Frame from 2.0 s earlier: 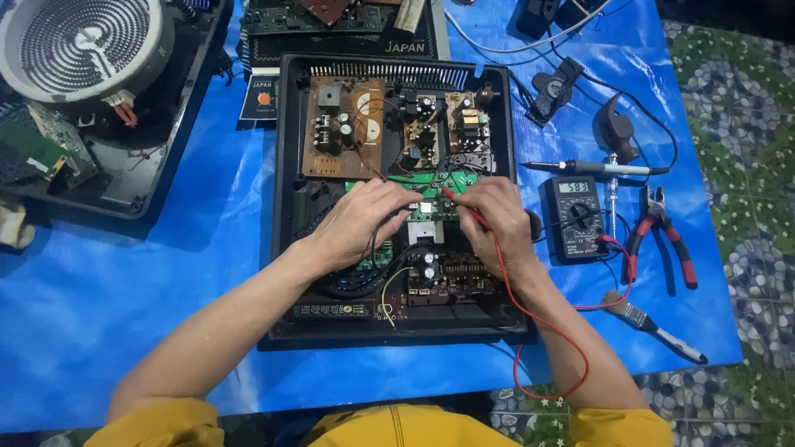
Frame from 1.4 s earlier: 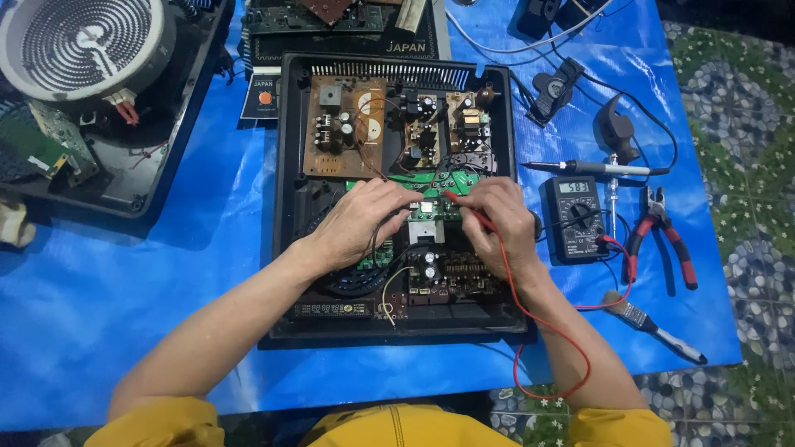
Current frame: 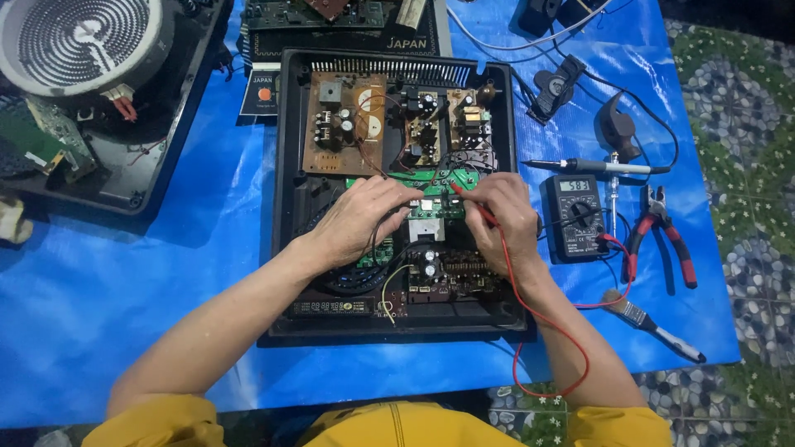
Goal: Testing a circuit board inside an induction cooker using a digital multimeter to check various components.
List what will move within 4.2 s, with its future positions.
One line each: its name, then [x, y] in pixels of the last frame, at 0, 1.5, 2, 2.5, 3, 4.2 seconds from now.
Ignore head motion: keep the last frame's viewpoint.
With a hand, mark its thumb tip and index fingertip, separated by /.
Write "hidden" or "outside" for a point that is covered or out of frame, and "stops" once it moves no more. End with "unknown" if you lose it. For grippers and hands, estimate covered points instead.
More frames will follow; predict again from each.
red multimeter probe: [473, 204] [466, 206] [472, 204] [468, 206] [471, 205] [453, 205]
right hand: [468, 199]/[463, 196] [460, 201]/[455, 199] [465, 199]/[461, 196] [464, 201]/[459, 199] [466, 199]/[460, 196] [451, 204]/[446, 203]

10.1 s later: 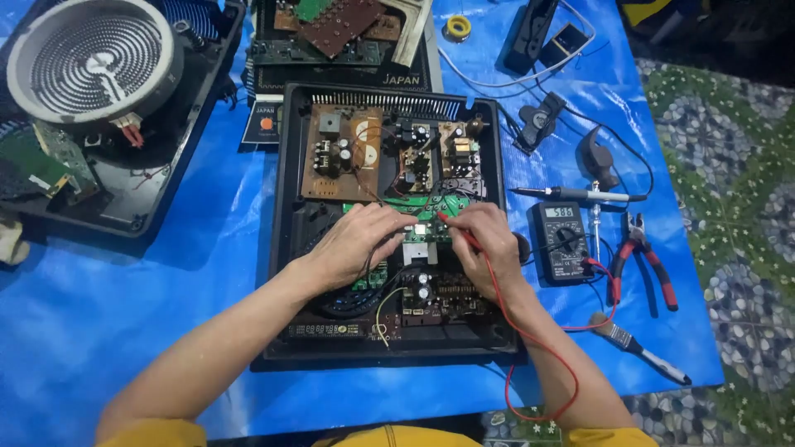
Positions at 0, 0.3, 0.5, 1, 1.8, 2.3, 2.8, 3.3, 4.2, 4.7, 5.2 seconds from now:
red multimeter probe: [460, 231] [457, 232] [459, 231] [476, 228] [471, 233] [468, 232] stops
right hand: [450, 226]/[446, 221] [450, 228]/[446, 225] [450, 229]/[446, 225] [468, 221]/[466, 219] [461, 225]/[457, 224] stops

